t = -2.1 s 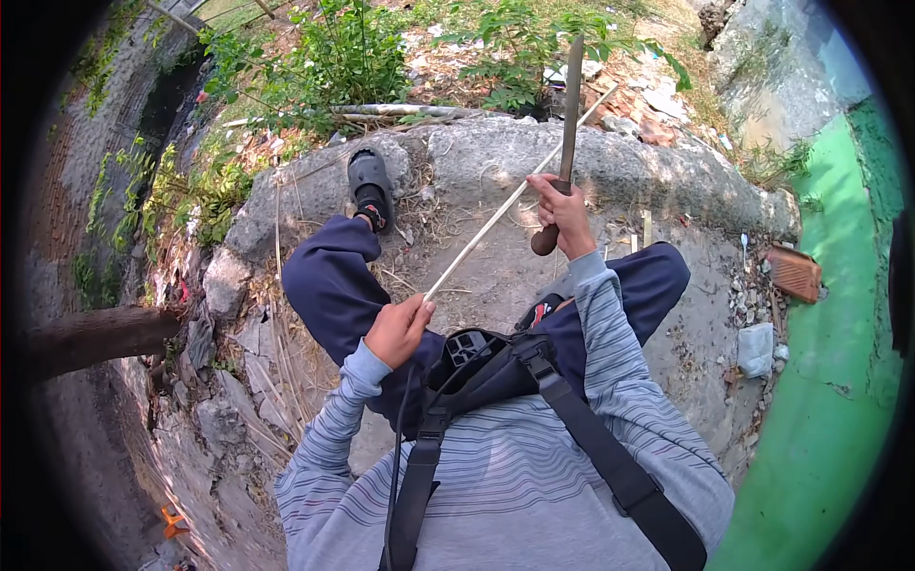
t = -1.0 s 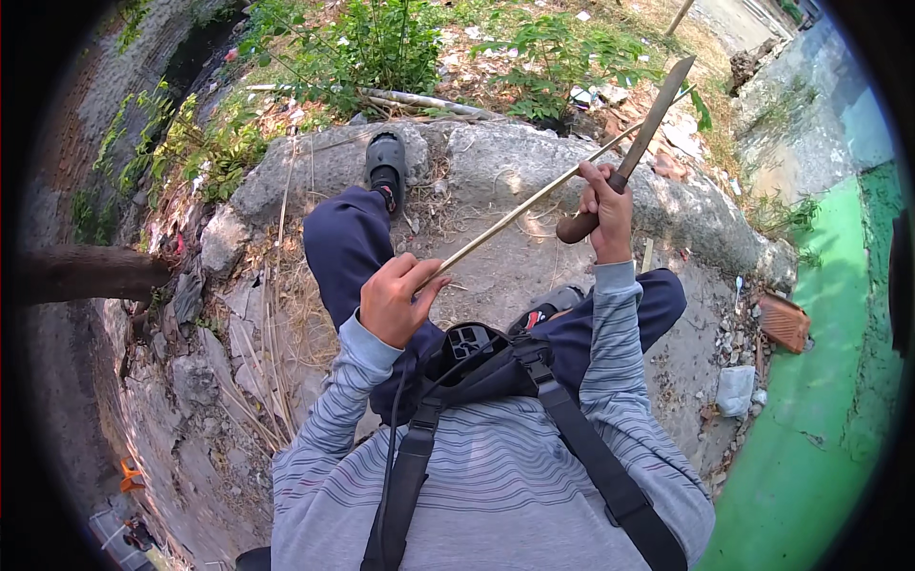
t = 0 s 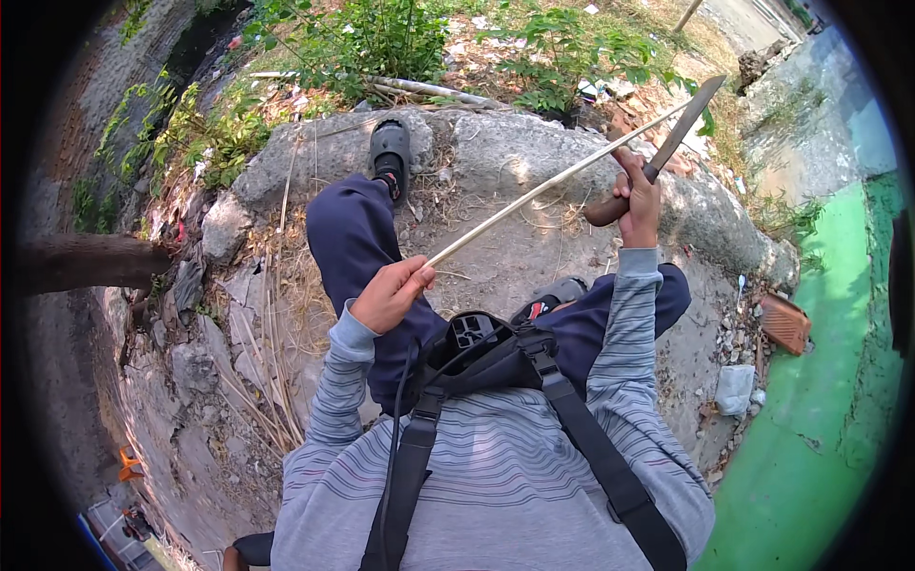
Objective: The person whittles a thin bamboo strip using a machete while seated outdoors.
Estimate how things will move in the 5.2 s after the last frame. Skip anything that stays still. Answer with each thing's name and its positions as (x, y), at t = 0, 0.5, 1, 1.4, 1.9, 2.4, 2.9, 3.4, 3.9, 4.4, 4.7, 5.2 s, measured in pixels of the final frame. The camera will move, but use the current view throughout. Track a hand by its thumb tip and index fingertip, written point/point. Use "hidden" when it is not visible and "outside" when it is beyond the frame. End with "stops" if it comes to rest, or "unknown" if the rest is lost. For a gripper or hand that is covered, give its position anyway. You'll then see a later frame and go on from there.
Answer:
machete with wooden handle: (665, 153) (691, 107) (652, 111) (500, 164) (479, 187) (459, 197) (462, 196) (462, 190) (506, 160) (487, 165) (489, 161) (459, 181)
thin bamboo strip: (550, 183) (589, 129) (568, 105) (544, 162) (533, 178) (533, 181) (538, 178) (538, 180) (532, 184) (525, 184) (509, 187) (501, 198)
left hand: (433, 271)/(427, 288) (479, 246)/(467, 211) (512, 198)/(510, 203) (498, 234)/(508, 233) (495, 232)/(498, 244) (488, 237)/(488, 242) (492, 239)/(488, 242) (492, 237)/(492, 245) (484, 241)/(482, 250) (474, 244)/(472, 252) (461, 248)/(460, 256) (453, 255)/(451, 264)
right hand: (624, 153)/(639, 163) (625, 107)/(648, 119) (590, 129)/(602, 140) (525, 231)/(538, 232) (515, 248)/(527, 245) (512, 255)/(522, 246) (513, 255)/(524, 248) (515, 251)/(526, 242) (533, 228)/(542, 220) (527, 230)/(535, 222) (523, 226)/(532, 219) (512, 235)/(520, 223)

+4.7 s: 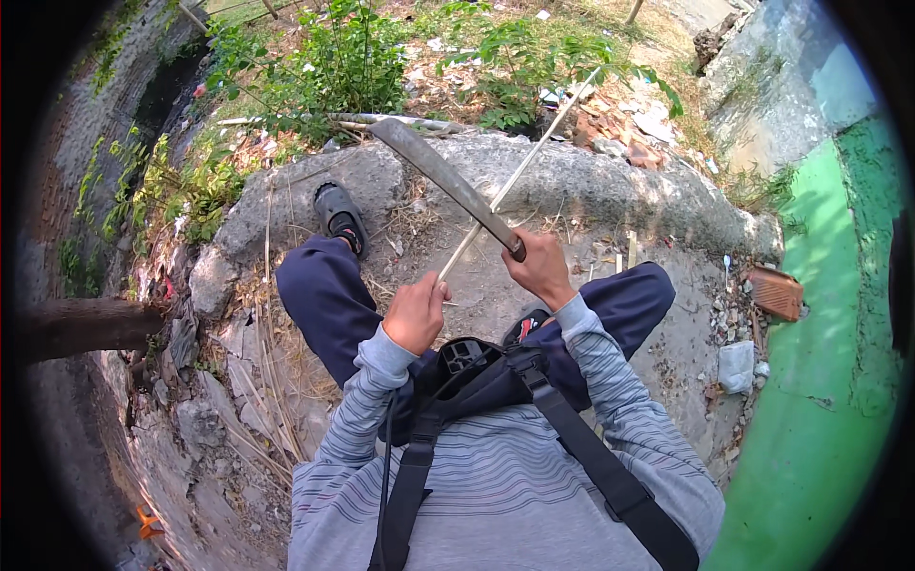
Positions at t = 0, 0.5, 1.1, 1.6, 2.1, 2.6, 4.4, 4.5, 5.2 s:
machete with wooden handle: (462, 193) (435, 216) (437, 229) (446, 211) (499, 179) (528, 163) (421, 249) (460, 204) (434, 236)
thin bamboo strip: (485, 218) (478, 230) (474, 239) (462, 239) (452, 256) (444, 268) (476, 235) (468, 232) (474, 243)
left hand: (445, 284)/(445, 292) (438, 292)/(438, 300) (437, 294)/(434, 306) (425, 301)/(425, 312) (406, 319)/(406, 331) (401, 331)/(400, 344) (444, 272)/(431, 296) (435, 277)/(422, 302) (444, 283)/(431, 309)
right hand: (503, 253)/(511, 244) (493, 262)/(500, 249) (485, 279)/(492, 271) (494, 261)/(504, 253) (523, 233)/(529, 230) (543, 212)/(550, 216) (483, 277)/(492, 269) (498, 258)/(505, 251) (491, 271)/(499, 264)

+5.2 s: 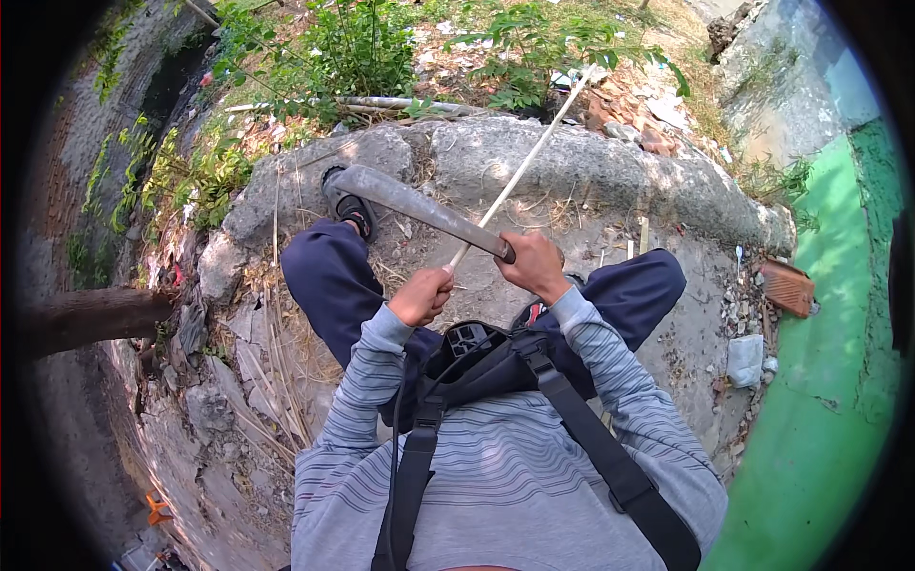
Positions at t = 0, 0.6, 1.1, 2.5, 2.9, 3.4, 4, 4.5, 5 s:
machete with wooden handle: (440, 218) (522, 156) (507, 165) (586, 144) (576, 133) (441, 201) (475, 168) (475, 167) (457, 186)
thin bamboo strip: (480, 226) (469, 235) (467, 253) (465, 246) (462, 243) (473, 244) (462, 250) (450, 261) (442, 270)
left hand: (450, 266)/(436, 293) (422, 295)/(409, 321) (415, 315)/(405, 334) (423, 285)/(397, 258) (450, 261)/(442, 268) (469, 259)/(464, 259) (456, 261)/(454, 272) (443, 273)/(440, 286) (436, 277)/(434, 289)
right hand: (498, 255)/(506, 248) (538, 209)/(546, 208) (538, 212)/(545, 209) (539, 176)/(542, 182) (542, 182)/(538, 193) (498, 250)/(506, 242) (508, 224)/(515, 220) stops

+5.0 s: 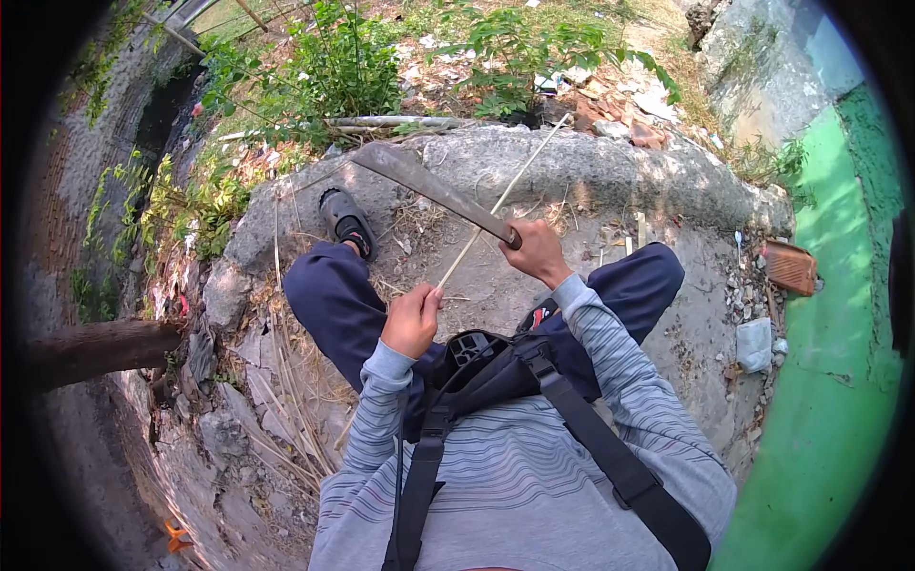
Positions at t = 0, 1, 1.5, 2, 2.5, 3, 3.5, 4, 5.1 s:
machete with wooden handle: (450, 198) (518, 163) (493, 176) (541, 189) (440, 221) (450, 204) (468, 188) (444, 218) (462, 226)
thin bamboo strip: (442, 283) (423, 313) (421, 314) (401, 305) (459, 276) (467, 277) (465, 270) (460, 279) (461, 283)
left hand: (435, 290)/(435, 301) (409, 329)/(408, 338) (406, 331)/(403, 342) (387, 322)/(392, 343) (448, 284)/(448, 303) (464, 286)/(455, 309) (455, 282)/(449, 309) (455, 285)/(446, 309) (457, 291)/(446, 312)
right hand: (505, 236)/(509, 228) (535, 211)/(540, 213) (524, 219)/(532, 220) (530, 216)/(539, 229) (494, 265)/(497, 258) (499, 256)/(502, 250) (505, 248)/(507, 241) (497, 263)/(500, 257) (515, 264)/(519, 256)

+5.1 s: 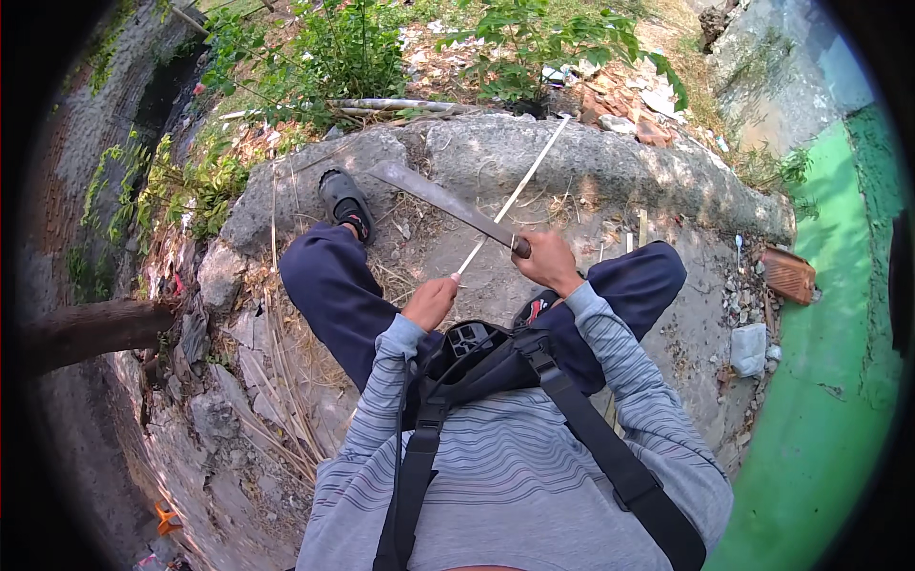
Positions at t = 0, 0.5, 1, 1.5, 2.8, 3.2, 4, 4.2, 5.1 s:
machete with wooden handle: (463, 213) (457, 203) (435, 213) (443, 216) (458, 203) (471, 177) (436, 232) (468, 189) (497, 171)
thin bamboo strip: (460, 271) (458, 250) (451, 243) (450, 251) (439, 277) (431, 275) (434, 264) (426, 272) (425, 279)
left hand: (455, 279)/(444, 300) (452, 275)/(442, 285) (449, 263)/(438, 275) (443, 271)/(436, 278) (441, 280)/(437, 296) (429, 281)/(424, 296) (432, 274)/(426, 285) (427, 280)/(423, 292) (422, 287)/(417, 306)
right hand: (516, 254)/(520, 246) (506, 252)/(508, 247) (491, 253)/(491, 246) (504, 247)/(507, 242) (505, 248)/(512, 247) (510, 225)/(516, 226) (501, 252)/(504, 248) (516, 227)/(520, 225) (526, 228)/(533, 231)

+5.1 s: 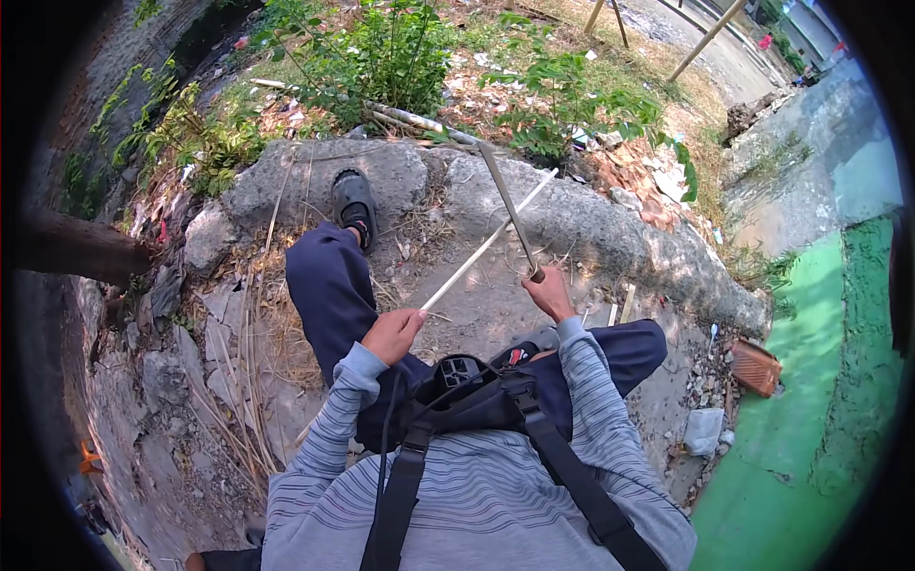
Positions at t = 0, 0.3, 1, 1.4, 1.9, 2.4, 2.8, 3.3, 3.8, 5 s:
machete with wooden handle: (515, 220) (496, 225) (573, 207) (553, 263) (633, 158) (493, 211) (509, 184) (587, 160) (521, 258) (516, 217)
thin bamboo strip: (427, 305) (423, 304) (416, 328) (323, 279) (355, 172) (416, 166) (491, 147) (555, 176) (425, 193) (475, 169)
left hand: (424, 313)/(412, 330) (421, 311)/(409, 331) (413, 333)/(401, 351) (328, 283)/(315, 293) (360, 181)/(362, 179) (435, 199)/(434, 199) (447, 177)/(438, 148) (477, 246)/(464, 246) (411, 229)/(393, 239) (428, 236)/(418, 240)
right hand: (528, 280)/(533, 285) (525, 275)/(527, 275) (567, 256)/(571, 263) (551, 279)/(558, 283) (609, 203)/(612, 210) (478, 249)/(481, 252) (489, 211)/(498, 223) (563, 168)/(560, 172) (521, 286)/(527, 284) (523, 262)/(537, 261)

